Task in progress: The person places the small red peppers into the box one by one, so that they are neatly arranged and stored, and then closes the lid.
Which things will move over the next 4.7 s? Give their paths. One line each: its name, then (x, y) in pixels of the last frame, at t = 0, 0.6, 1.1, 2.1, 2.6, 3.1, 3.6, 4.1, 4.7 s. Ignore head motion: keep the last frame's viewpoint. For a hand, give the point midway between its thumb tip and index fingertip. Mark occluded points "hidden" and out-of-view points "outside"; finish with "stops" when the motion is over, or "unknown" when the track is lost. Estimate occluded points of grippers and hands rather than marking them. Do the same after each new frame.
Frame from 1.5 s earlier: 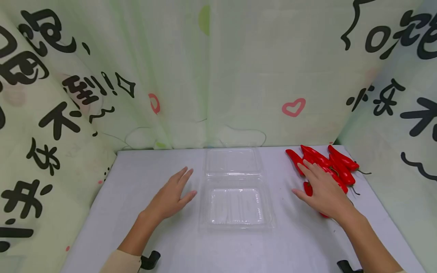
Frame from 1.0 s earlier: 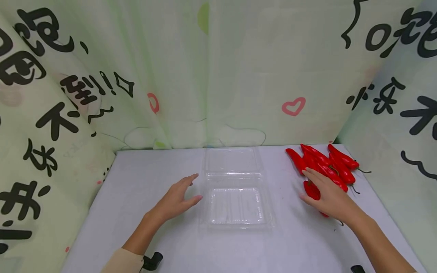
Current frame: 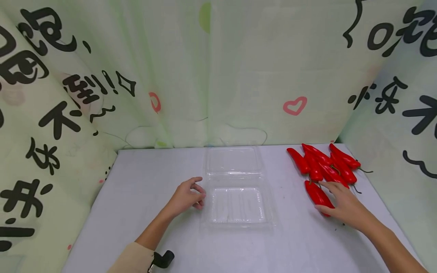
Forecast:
red chili pepper: (318, 196) (317, 196) (316, 196) (319, 194) (319, 195) (321, 192) (319, 187) (307, 179) (293, 174)
right hand: (321, 195) (318, 200) (318, 200) (323, 199) (323, 199) (325, 196) (322, 190) (311, 181) (299, 178)

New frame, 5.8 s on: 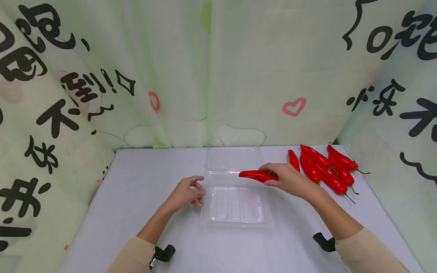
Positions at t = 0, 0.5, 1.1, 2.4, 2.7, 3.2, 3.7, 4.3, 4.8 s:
red chili pepper: (259, 176) (248, 180) (237, 182) (231, 190) (231, 190) stops
right hand: (266, 178) (257, 182) (246, 183) (240, 191) stops

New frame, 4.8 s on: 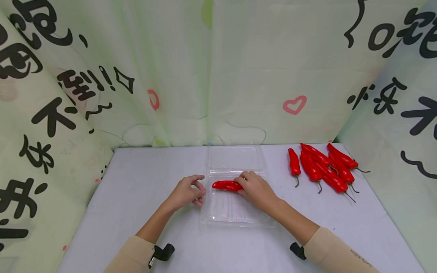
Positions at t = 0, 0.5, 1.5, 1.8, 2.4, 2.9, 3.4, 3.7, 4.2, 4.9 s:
right hand: (241, 187) (245, 186) (268, 178) (280, 170) (294, 160) (295, 162) stops

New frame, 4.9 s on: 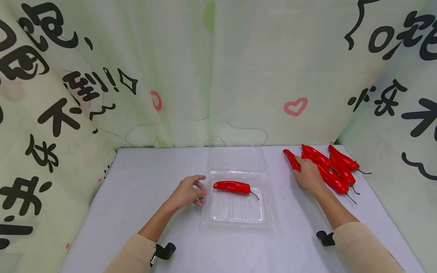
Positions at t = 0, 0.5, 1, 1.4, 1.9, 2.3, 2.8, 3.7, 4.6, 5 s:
red chili pepper: (293, 161) (292, 162) (289, 163) (280, 166) (264, 171) (251, 177) (241, 181) (235, 192) (234, 196) (234, 197)
right hand: (297, 165) (297, 167) (295, 168) (289, 171) (274, 176) (260, 180) (251, 184) (246, 192) (243, 197) (244, 198)

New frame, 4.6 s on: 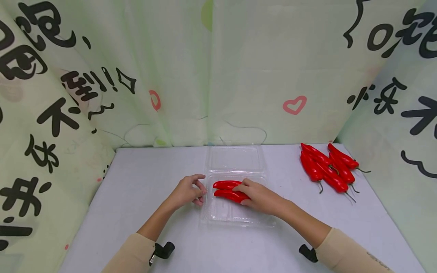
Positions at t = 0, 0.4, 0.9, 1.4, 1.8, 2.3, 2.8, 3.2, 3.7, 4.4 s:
right hand: (243, 197) (244, 197) (244, 197) (245, 196) (246, 196) (247, 197) (249, 196) (249, 196) (250, 195) (271, 175)

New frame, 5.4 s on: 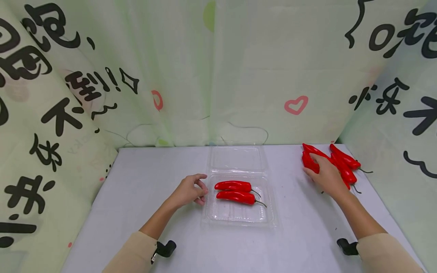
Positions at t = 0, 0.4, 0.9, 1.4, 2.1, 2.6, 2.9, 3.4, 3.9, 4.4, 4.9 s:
plump red chili pepper: (311, 164) (311, 166) (312, 168) (310, 168) (309, 168) (308, 168) (307, 167) (303, 167) (293, 168) (277, 174) (261, 181)

